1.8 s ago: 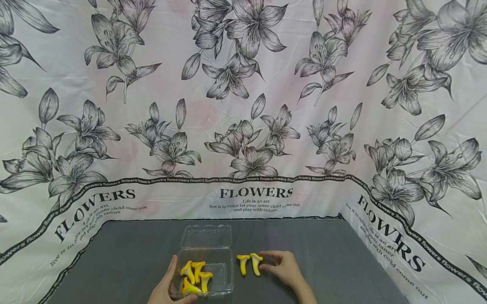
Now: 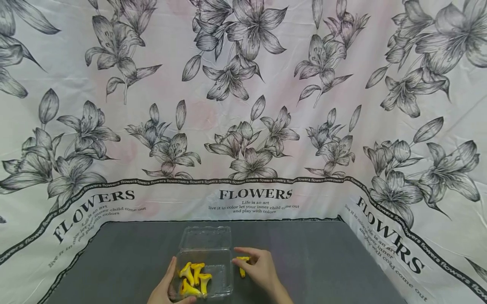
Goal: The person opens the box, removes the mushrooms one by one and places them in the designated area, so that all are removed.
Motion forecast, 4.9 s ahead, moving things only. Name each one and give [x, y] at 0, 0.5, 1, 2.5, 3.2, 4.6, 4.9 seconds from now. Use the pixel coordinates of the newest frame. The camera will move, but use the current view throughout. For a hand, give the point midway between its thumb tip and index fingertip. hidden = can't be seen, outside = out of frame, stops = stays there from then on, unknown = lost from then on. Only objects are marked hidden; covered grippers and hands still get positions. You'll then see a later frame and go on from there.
yellow mushroom with pale gills: [204, 283] [204, 283] [204, 283] [203, 283] [203, 283] [205, 276] [213, 265]
right hand: [237, 253] [215, 254] [209, 262] [207, 275] [208, 277] [211, 268] [220, 258]

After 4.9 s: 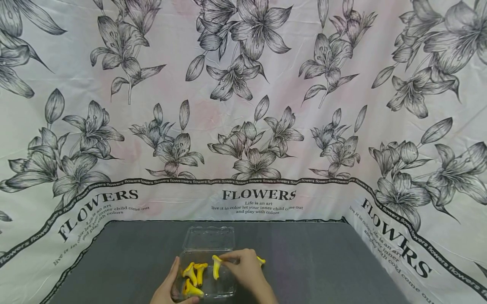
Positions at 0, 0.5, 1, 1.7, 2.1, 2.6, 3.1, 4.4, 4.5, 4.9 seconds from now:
yellow mushroom with pale gills: [216, 266] [231, 257] [243, 250] [267, 249] [273, 258] [272, 266] stops
right hand: [223, 259] [238, 250] [251, 245] [274, 244] [279, 251] [277, 258] [275, 258] [278, 244] [276, 240] [259, 240]

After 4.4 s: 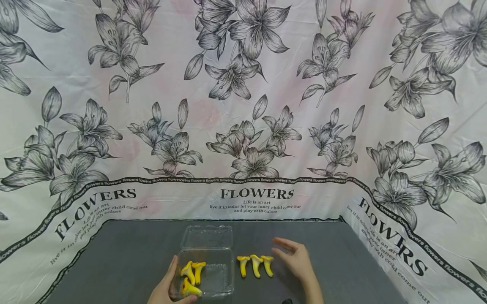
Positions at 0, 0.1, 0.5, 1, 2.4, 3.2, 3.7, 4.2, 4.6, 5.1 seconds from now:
deep yellow mushroom: [198, 271] [198, 271] [198, 271] [198, 271] [199, 272] [201, 270] [200, 265] [208, 259] [224, 257] [242, 257]
right hand: [276, 242] [274, 239] [257, 239] [233, 250] [203, 265] [206, 264] [206, 258] [214, 252] [231, 250] [248, 252]

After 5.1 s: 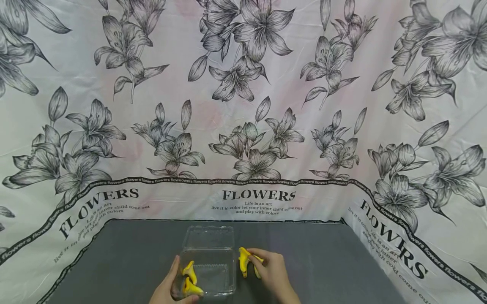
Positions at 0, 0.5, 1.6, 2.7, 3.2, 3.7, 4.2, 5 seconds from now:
deep yellow mushroom: [243, 258] [246, 277] [245, 289] stops
right hand: [250, 252] [253, 271] [251, 282] [247, 269] [223, 258] [199, 263] [192, 271] [189, 281]

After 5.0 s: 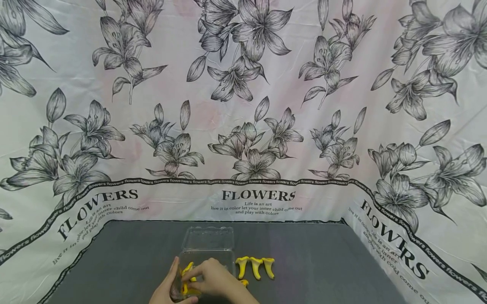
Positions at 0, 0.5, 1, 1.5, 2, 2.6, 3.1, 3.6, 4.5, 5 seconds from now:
yellow mushroom with orange cap: [189, 290] [190, 290] [193, 286] [200, 279] [209, 273] [233, 262] [255, 267] [257, 279] [257, 287] [257, 288]
right hand: [188, 282] [188, 283] [195, 276] [206, 268] [218, 264] [241, 253] [263, 259] [265, 270] [264, 277] [263, 276]

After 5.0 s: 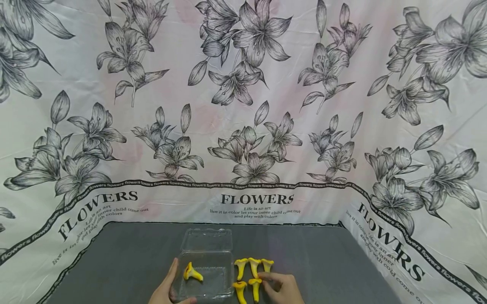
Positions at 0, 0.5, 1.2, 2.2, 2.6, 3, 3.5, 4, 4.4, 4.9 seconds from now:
wide-capped yellow mushroom: [192, 273] [192, 273] [192, 273] [192, 273] [192, 273] [191, 275] [189, 278] [189, 277] [192, 271] [204, 268]
right hand: [262, 277] [262, 275] [254, 262] [201, 257] [195, 261] [194, 265] [193, 268] [195, 267] [199, 262] [210, 260]

